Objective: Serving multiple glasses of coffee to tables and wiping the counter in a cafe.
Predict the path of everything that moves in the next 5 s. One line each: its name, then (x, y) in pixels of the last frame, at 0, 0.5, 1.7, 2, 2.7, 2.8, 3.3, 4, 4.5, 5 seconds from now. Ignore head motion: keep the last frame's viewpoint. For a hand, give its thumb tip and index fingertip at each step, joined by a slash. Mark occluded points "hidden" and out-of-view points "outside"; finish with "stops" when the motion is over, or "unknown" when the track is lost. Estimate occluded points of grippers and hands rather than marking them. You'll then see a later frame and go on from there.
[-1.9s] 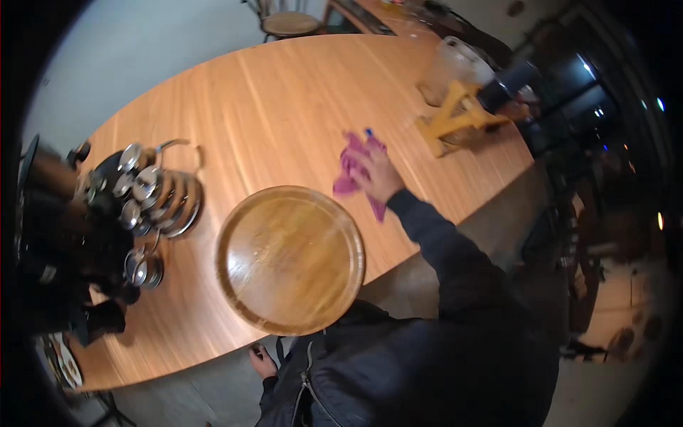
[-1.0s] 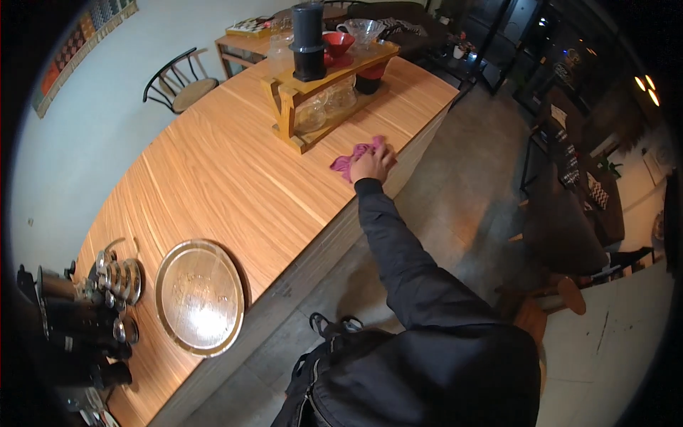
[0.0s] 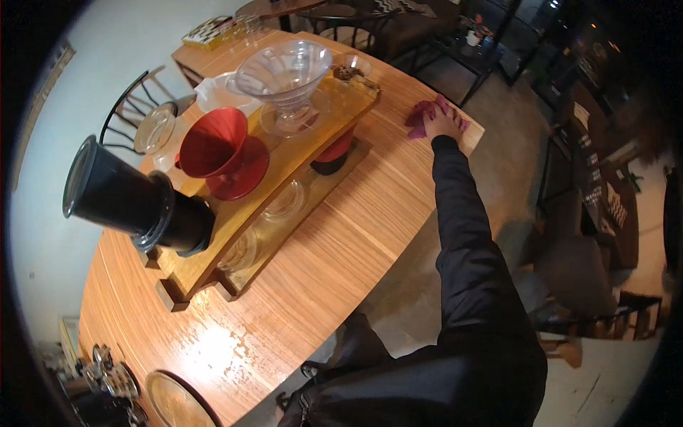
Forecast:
pink cleaning cloth: (431, 115) (311, 306) outside outside hidden hidden hidden outside (89, 395) (73, 356)
round wooden tray: (182, 406) (182, 406) outside outside hidden hidden hidden outside (88, 395) (73, 356)
left hand: (288, 392)/(280, 387) (278, 405)/(264, 400) outside outside unknown
right hand: (421, 115)/(431, 105) (316, 309)/(305, 291) (187, 414)/(187, 403) outside unknown

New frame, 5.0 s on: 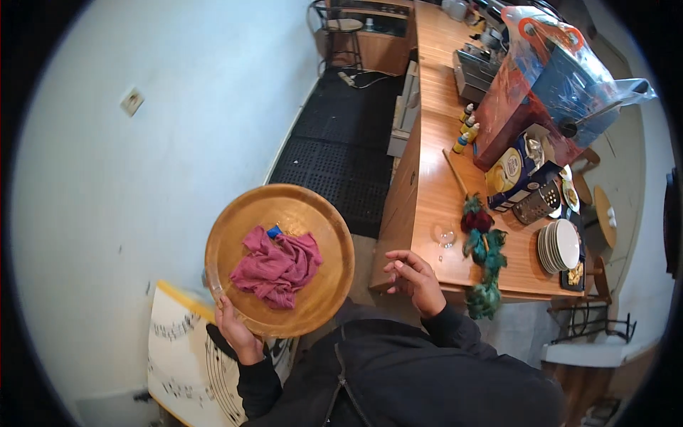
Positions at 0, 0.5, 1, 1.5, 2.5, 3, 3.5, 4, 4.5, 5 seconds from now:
pink cleaning cloth: (276, 265) (278, 158) (325, 94) (365, 43) (438, 59) (460, 41) (481, 58) (437, 26) (419, 17) (432, 29)
round wooden tray: (280, 260) (285, 143) (328, 75) (362, 41) (387, 20) (403, 16) (407, 16) (402, 18) (399, 15) (412, 13)
left hand: (222, 298)/(228, 286) (230, 150)/(239, 149) (290, 74)/(297, 76) (336, 38)/(341, 42) (366, 14)/(369, 18) (384, 8)/(386, 12) (388, 8)/(390, 12) (383, 12)/(383, 13) (384, 9)/(385, 12) (397, 10)/(399, 12)
right hand: (396, 264)/(387, 257) (389, 179)/(385, 176) (334, 75)/(345, 63) (363, 39)/(367, 36) (434, 58)/(445, 59) (459, 42)/(461, 43) (479, 59)/(484, 62) (431, 25)/(436, 25) (420, 18)/(422, 16) (428, 27)/(433, 27)

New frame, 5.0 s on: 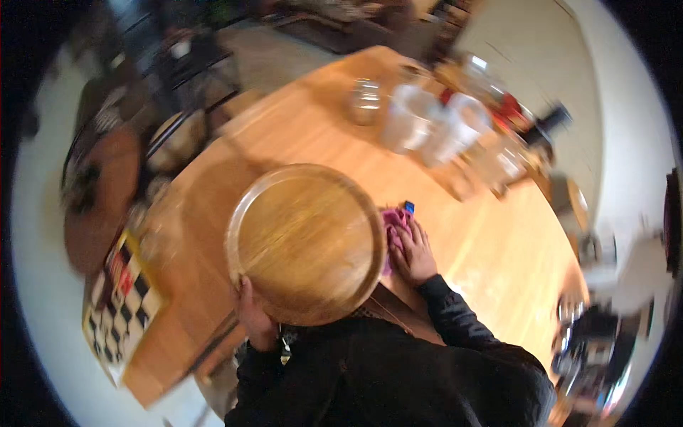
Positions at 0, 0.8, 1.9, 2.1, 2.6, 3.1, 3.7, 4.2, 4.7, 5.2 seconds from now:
pink cleaning cloth: (397, 231) (512, 376) (529, 374) (523, 396) (537, 311) (526, 234) (496, 285) (496, 285) (473, 228) (440, 244)
round wooden tray: (305, 244) (497, 297) stops
left hand: (249, 280)/(250, 266) (466, 289)/(463, 260) (449, 316)/(450, 296) (452, 317)/(454, 295) (461, 311)/(462, 288) (453, 329)/(452, 321) (352, 324)/(346, 321) (324, 355)/(320, 350) (306, 346)/(306, 342) (308, 332)/(304, 334)
right hand: (394, 247)/(397, 225) (509, 374)/(516, 375) (527, 375)/(533, 372) (523, 391)/(527, 393) (532, 310)/(536, 302) (528, 229)/(527, 220) (515, 280)/(521, 254) (487, 266)/(495, 250) (455, 235)/(468, 214) (434, 263)/(448, 240)

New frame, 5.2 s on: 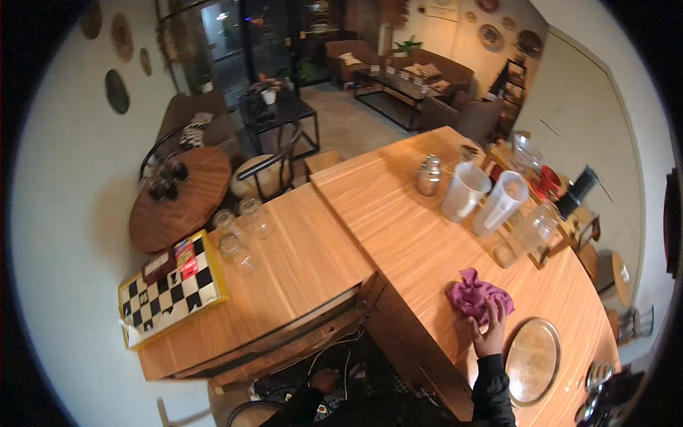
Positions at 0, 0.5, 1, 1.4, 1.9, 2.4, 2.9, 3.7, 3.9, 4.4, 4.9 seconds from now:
pink cleaning cloth: (478, 297) (478, 312) stops
left hand: (341, 377)/(335, 378) outside unknown
right hand: (472, 320)/(487, 300) (478, 400)/(478, 393) outside outside outside outside/(441, 423) (421, 416)/(413, 406) (424, 414)/(412, 408) (431, 419)/(420, 411) outside unknown

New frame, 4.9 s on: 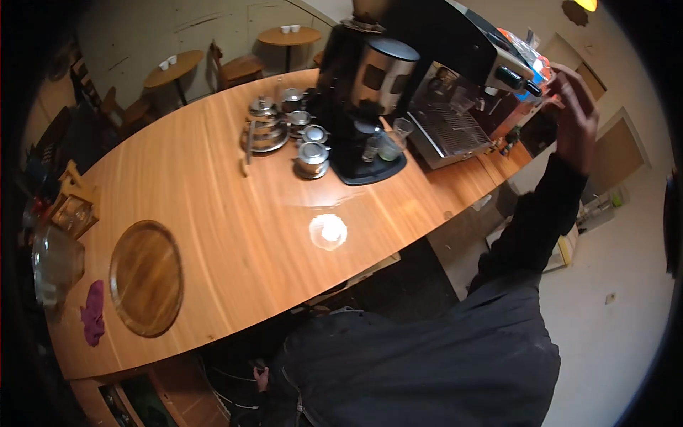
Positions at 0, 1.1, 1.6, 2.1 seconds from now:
left hand: (254, 328)/(253, 319) (287, 370)/(276, 374) (273, 372)/(264, 374) (189, 399)/(174, 389)

